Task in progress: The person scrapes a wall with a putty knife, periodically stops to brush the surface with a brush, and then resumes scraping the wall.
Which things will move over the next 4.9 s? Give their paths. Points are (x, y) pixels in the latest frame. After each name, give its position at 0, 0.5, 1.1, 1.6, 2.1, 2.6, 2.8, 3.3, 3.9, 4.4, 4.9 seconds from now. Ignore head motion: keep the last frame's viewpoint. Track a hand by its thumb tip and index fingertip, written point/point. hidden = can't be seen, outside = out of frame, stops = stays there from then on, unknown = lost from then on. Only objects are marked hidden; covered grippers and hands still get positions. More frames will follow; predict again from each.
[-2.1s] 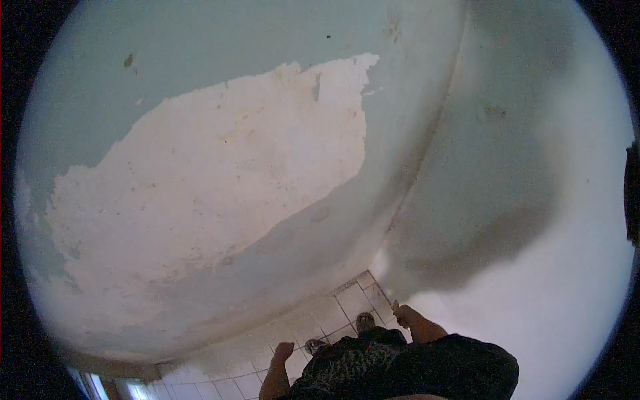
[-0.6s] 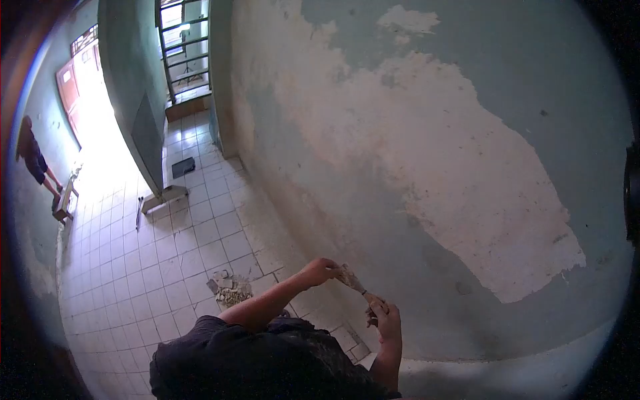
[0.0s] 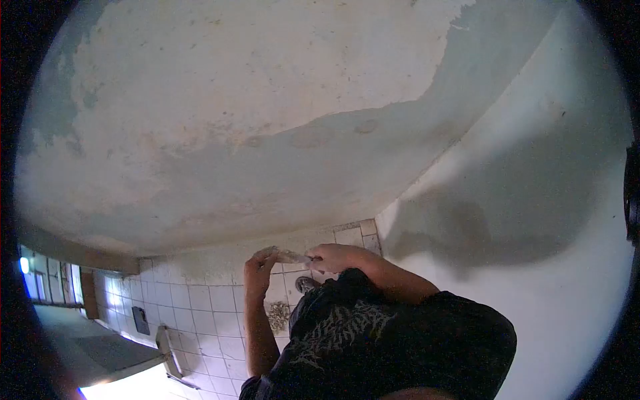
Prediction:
putty knife with wooden handle: (305, 260) (371, 223) (371, 194) (389, 180) (435, 158) (464, 114) (469, 106) (461, 106) (471, 111) (479, 112) (473, 116)
left hand: (275, 256)/(273, 252) (361, 206)/(360, 199) (354, 180)/(351, 173) (371, 165)/(368, 159) (388, 147)/(389, 146) (402, 151)/(388, 129) (383, 142)/(352, 119) (383, 145)/(360, 118) (384, 147)/(361, 122) stops
right hand: (308, 268)/(310, 263) (366, 221)/(358, 230) (365, 187)/(363, 195) (385, 175)/(379, 181) (495, 166)/(462, 137) (501, 105)/(480, 115) (499, 97)/(480, 105) (488, 114)/(475, 117) (496, 114)/(481, 121) (501, 113)/(490, 120) (490, 113)/(482, 122)

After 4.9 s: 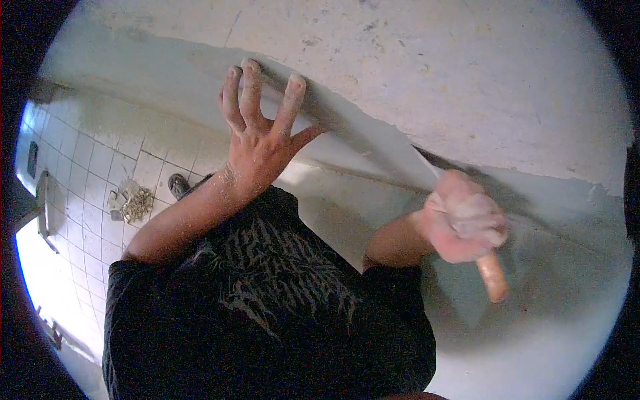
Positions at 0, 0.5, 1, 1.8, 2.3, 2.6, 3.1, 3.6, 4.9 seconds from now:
putty knife with wooden handle: (462, 215) (456, 204) (371, 165) (278, 114) (245, 98) (196, 51) (232, 108) (214, 133) (403, 183)
left hand: (315, 130)/(307, 81) (307, 122)/(304, 79) (263, 115)/(232, 75) (238, 141)/(214, 97) (241, 140)/(216, 90) (240, 145)/(217, 92) (220, 122)/(224, 100) (203, 117)/(219, 115) (403, 199)/(428, 165)
right hand: (486, 244)/(463, 229) (492, 245)/(463, 228) (375, 148)/(372, 157) (257, 85)/(276, 106) (197, 75)/(217, 78) (182, 23)/(204, 41) (203, 107)/(211, 100) (205, 151)/(209, 126) (416, 171)/(407, 143)

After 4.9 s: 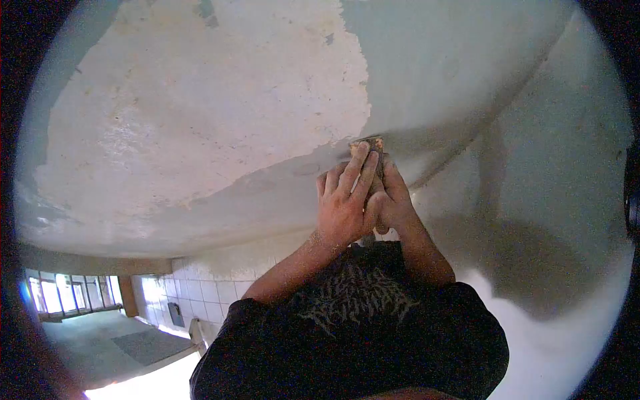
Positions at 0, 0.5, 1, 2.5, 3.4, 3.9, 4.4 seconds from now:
putty knife with wooden handle: (373, 180) (376, 161) (376, 164) (376, 160) (383, 155) (385, 143) (336, 184)
left hand: (380, 191)/(371, 155) (393, 181)/(375, 132) (390, 177)/(373, 131) (386, 180)/(375, 133) (400, 180)/(386, 129) (403, 168)/(388, 118) (349, 202)/(334, 162)
right hand: (374, 164)/(361, 152) (375, 143)/(352, 132) (366, 154)/(357, 123) (361, 150)/(349, 137) (373, 141)/(360, 129) (375, 131)/(366, 112) (327, 170)/(323, 152)

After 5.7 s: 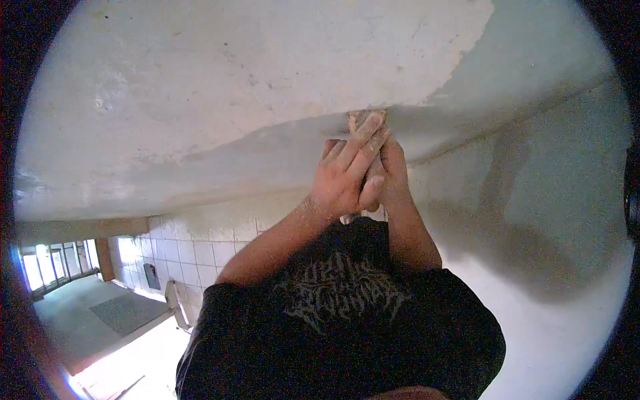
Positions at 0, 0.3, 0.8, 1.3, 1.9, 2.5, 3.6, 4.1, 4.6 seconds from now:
putty knife with wooden handle: (369, 155) (367, 151) (370, 146) (382, 154) (396, 137) (410, 140) (341, 181) (282, 178) (275, 201)
left hand: (379, 168)/(382, 124) (378, 163)/(378, 120) (379, 155)/(379, 113) (393, 173)/(393, 128) (407, 161)/(407, 112) (422, 158)/(425, 112) (336, 189)/(331, 160) (254, 242)/(256, 242) (252, 206)/(266, 201)
right hand: (359, 135)/(353, 121) (362, 132)/(362, 115) (368, 122)/(360, 111) (378, 129)/(371, 110) (380, 125)/(375, 108) (404, 118)/(396, 107) (328, 172)/(330, 167) (285, 188)/(284, 178) (275, 198)/(284, 206)

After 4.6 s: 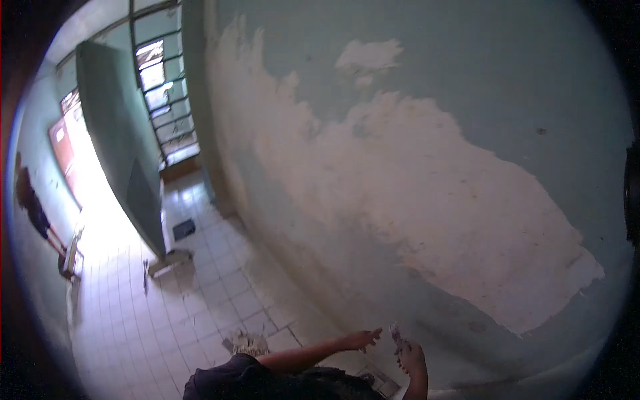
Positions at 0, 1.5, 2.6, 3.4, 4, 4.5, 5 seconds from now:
putty knife with wooden handle: (399, 343) (516, 351) (515, 357) stops
left hand: (378, 330)/(380, 336) (517, 360)/(529, 337) (515, 365)/(530, 342) (516, 367)/(532, 342) (517, 365)/(531, 341) (520, 365)/(535, 341) (514, 368)/(532, 344)
right hand: (403, 342)/(399, 351) (520, 342)/(516, 333) (520, 346)/(520, 335) (520, 348)/(521, 337) (519, 348)/(523, 337) (521, 346)/(524, 335) (517, 351)/(515, 342)

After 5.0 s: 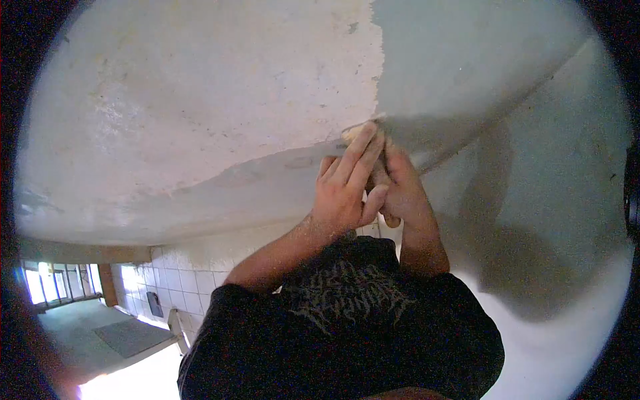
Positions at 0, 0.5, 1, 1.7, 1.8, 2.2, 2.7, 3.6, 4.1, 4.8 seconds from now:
putty knife with wooden handle: (376, 167) (352, 185) (386, 162) (383, 141) (386, 136) (384, 148) (378, 154) (378, 159) (381, 155) (318, 198)
left hand: (384, 185)/(379, 138) (345, 201)/(344, 169) (400, 188)/(386, 137) (398, 165)/(382, 118) (399, 169)/(385, 117) (392, 166)/(380, 124) (388, 173)/(382, 131) (386, 171)/(382, 123) (390, 174)/(384, 125) (301, 199)/(298, 176)
right hand: (366, 158)/(359, 144) (345, 171)/(337, 161) (376, 150)/(361, 150) (371, 129)/(364, 115) (375, 130)/(362, 114) (380, 126)/(369, 115) (372, 132)/(361, 122) (370, 138)/(361, 124) (372, 137)/(359, 124) (304, 189)/(298, 182)

